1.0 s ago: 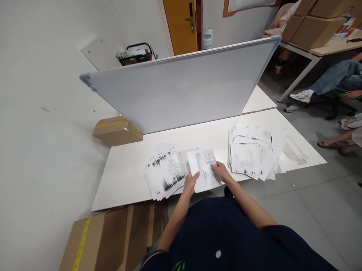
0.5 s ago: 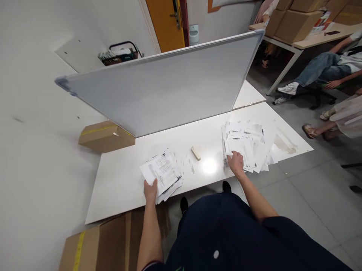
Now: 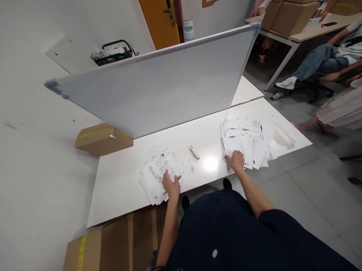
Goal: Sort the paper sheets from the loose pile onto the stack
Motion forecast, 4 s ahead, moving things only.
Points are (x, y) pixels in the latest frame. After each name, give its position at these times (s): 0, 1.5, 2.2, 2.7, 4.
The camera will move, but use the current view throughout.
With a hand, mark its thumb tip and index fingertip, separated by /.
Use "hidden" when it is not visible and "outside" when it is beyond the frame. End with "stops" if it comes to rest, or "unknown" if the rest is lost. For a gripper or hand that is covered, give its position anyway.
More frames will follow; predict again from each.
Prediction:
printed paper sheet: (239, 149) (186, 167) (178, 161) (195, 163) (199, 170)
white sheet with dark smudge: hidden (215, 150) (195, 166) (197, 161) (200, 169)
left hand: (175, 176)/(166, 170) (182, 168)/(182, 166) (186, 167)/(187, 163) (189, 168)/(189, 163) (192, 172)/(193, 167)
right hand: (228, 155)/(234, 153) (223, 150)/(223, 152) (205, 161)/(206, 161) (204, 162)/(204, 160) (214, 166)/(211, 168)

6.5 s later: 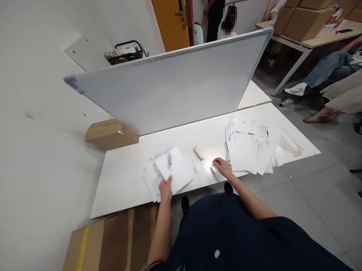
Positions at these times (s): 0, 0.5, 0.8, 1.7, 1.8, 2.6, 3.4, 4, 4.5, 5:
white sheet with dark smudge: (174, 170) (161, 173) stops
sheet with printed tables: hidden (242, 152) (241, 150) (204, 174) (202, 174) (192, 167) (192, 170) (189, 168) (184, 165) (198, 168)
lightly printed form sheet: hidden hidden hidden hidden hidden (241, 152) (242, 150) (225, 145) (204, 167) (201, 167)
left hand: (171, 175)/(171, 176) (157, 182)/(145, 182) (161, 180)/(150, 176) (194, 172)/(194, 166) (193, 172)/(192, 167) (189, 170)/(188, 167) (189, 172)/(187, 169) (185, 169)/(185, 166) (190, 167)/(193, 170) (192, 168)/(195, 172)
right hand: (214, 161)/(213, 162) (230, 158)/(237, 155) (235, 159)/(235, 160) (217, 163)/(217, 171) (223, 156)/(222, 159) (228, 154)/(233, 152) (231, 150)/(232, 150) (238, 148)/(240, 152) (211, 152)/(214, 157) (207, 161)/(205, 156)

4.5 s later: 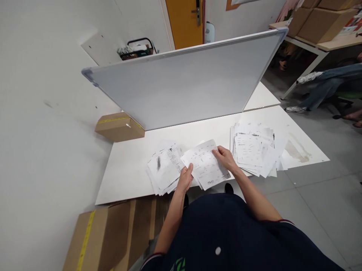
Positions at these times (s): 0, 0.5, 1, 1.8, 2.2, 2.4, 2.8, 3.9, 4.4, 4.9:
sheet with printed tables: (187, 161) (201, 165) (206, 167) (203, 162) (204, 165) (205, 165) hidden hidden hidden hidden
lightly printed form sheet: (207, 164) (203, 164) (206, 167) (203, 162) (204, 165) (205, 165) (221, 171) (221, 162) (193, 163) (162, 167)
left hand: (193, 163)/(196, 167) (195, 165)/(197, 168) (197, 171)/(199, 166) (192, 167)/(187, 159) (196, 169)/(199, 165) (196, 167)/(199, 166) (197, 168)/(198, 165) (203, 164)/(203, 155) (187, 168)/(186, 167) (159, 174)/(146, 174)
right hand: (214, 150)/(218, 155) (210, 159)/(209, 154) (212, 165)/(209, 163) (216, 161)/(214, 162) (218, 166)/(214, 166) (217, 162)/(214, 162) (228, 167)/(227, 168) (229, 160)/(229, 160) (209, 162)/(209, 164) (237, 157)/(245, 154)

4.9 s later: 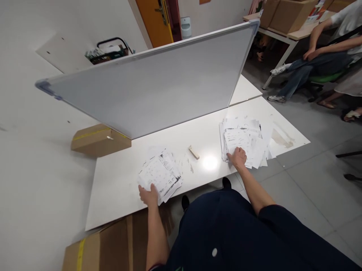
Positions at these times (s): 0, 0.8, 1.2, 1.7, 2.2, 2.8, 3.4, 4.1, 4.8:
faintly printed paper sheet: (238, 145) (214, 158) (204, 164) (194, 170) (189, 178) (193, 166) (199, 165) (197, 164) (198, 168)
blank white paper sheet: hidden hidden (236, 145) (233, 146) (199, 161) (195, 163) (199, 164) (197, 163) (198, 167)
left hand: (153, 184)/(139, 185) (192, 168)/(193, 165) unknown
right hand: (230, 153)/(236, 148) (222, 152)/(219, 153) (226, 154)/(228, 150) (232, 155)/(231, 155) (212, 157)/(210, 160) (207, 161)/(204, 156) (203, 165)/(200, 163) (211, 160)/(208, 162) (210, 162)/(207, 164)

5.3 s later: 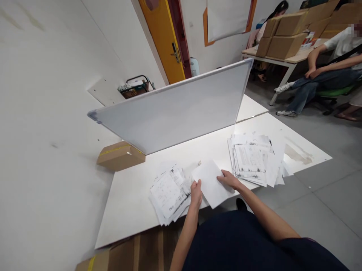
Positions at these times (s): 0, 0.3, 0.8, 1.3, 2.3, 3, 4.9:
blank white paper sheet: (213, 183) (225, 185) (225, 181) (226, 179) (223, 168) hidden (167, 194)
left hand: (201, 179)/(203, 178) (208, 183)/(208, 182) (207, 180)/(206, 171) (206, 180)/(207, 171) (212, 179)/(208, 176) unknown
right hand: (218, 178)/(217, 177) (230, 179)/(231, 181) (230, 175)/(230, 177) (231, 174)/(230, 175) (232, 167)/(232, 169) (241, 167)/(243, 164) (236, 168)/(236, 167)

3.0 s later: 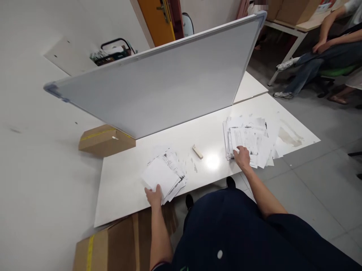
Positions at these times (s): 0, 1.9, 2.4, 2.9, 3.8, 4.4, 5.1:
faintly marked paper sheet: (243, 142) hidden hidden hidden (182, 162) (197, 166) (203, 166)
sheet with black ink streak: hidden (241, 141) (239, 139) (207, 155) (198, 164) (200, 165) (203, 165)
right hand: (234, 150)/(236, 147) (229, 152)/(229, 151) (237, 150)/(234, 150) (223, 145)/(219, 146) (214, 160)/(213, 162) (210, 160)/(209, 156) (208, 167)/(209, 168)

